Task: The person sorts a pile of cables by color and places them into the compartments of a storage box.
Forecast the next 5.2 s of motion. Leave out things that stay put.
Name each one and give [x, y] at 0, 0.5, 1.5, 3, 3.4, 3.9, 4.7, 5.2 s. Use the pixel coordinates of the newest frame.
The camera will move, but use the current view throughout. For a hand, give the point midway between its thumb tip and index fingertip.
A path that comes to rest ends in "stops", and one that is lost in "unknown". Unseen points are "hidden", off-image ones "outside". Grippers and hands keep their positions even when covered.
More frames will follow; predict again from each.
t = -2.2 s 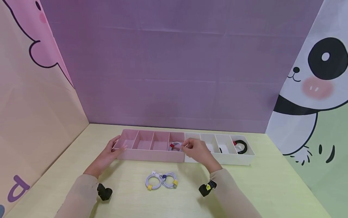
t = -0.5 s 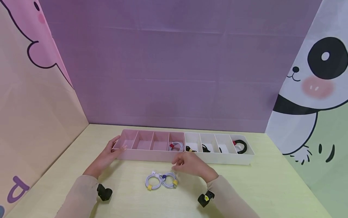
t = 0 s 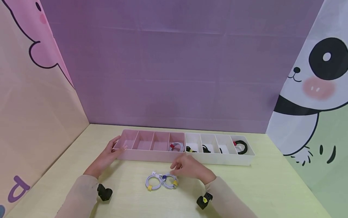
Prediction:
coiled white cable with blue and yellow ties: [170, 181] [170, 182] [170, 182] [171, 180] [170, 177] [168, 168] [165, 158] [163, 151]
right hand: [167, 170] [166, 173] [167, 175] [168, 172] [167, 168] [166, 161] [164, 153] [163, 146]

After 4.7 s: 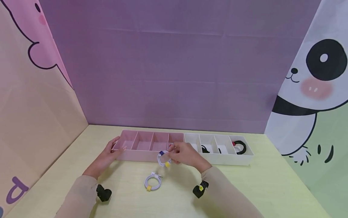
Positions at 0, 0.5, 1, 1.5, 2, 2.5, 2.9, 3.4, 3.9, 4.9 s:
coiled white cable with blue and yellow ties: [164, 159] [162, 152] [162, 146] [159, 144] [158, 142] [159, 149] stops
right hand: [164, 153] [162, 147] [161, 141] [158, 139] [157, 138] [157, 138] [156, 140] [157, 145] [158, 149] [156, 167]

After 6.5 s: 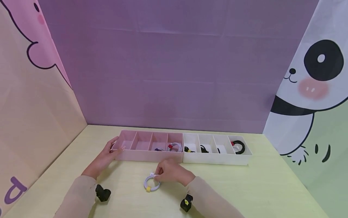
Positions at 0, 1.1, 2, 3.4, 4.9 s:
coiled white cable with yellow tie: [152, 182] [150, 179] [149, 168] [146, 147] [142, 147]
right hand: [152, 176] [151, 172] [150, 162] [147, 144] [144, 138]

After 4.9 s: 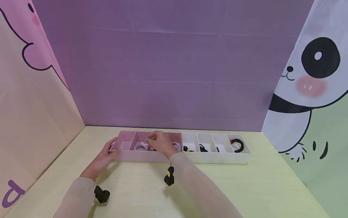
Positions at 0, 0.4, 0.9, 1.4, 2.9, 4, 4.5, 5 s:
right hand: [143, 139] [145, 138] [145, 140] [146, 142] [167, 149] [185, 154] [195, 154] [201, 155]

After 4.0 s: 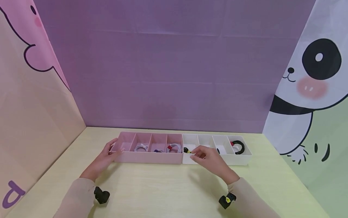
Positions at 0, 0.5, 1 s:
right hand: [186, 155] [195, 155] [202, 157]

